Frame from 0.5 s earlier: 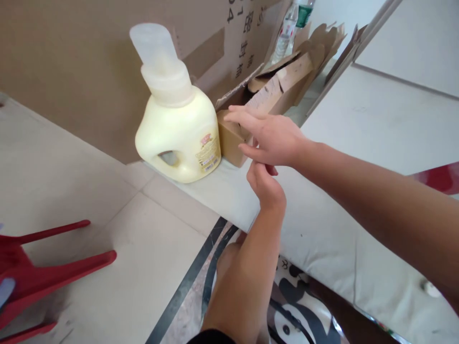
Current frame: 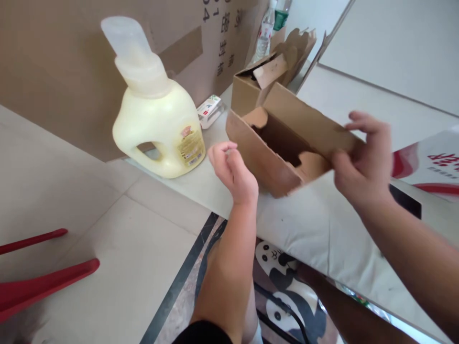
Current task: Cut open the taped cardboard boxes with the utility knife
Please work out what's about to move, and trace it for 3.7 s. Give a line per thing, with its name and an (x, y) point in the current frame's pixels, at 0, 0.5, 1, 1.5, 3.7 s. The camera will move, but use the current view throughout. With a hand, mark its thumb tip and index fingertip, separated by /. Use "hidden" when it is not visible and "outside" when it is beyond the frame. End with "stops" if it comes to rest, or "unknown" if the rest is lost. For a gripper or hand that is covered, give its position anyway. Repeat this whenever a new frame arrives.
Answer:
small brown cardboard box with taped seam: (287, 141) (350, 221) (324, 198) (407, 211) (336, 221)
white utility knife: (413, 238) (413, 238) (413, 238) (413, 238) outside
left hand: (230, 149)/(238, 152) (360, 182)/(367, 175) (320, 158)/(326, 158) unknown
right hand: (333, 151)/(338, 128) (405, 268)/(385, 250) (393, 253)/(376, 232) (438, 276)/outside outside

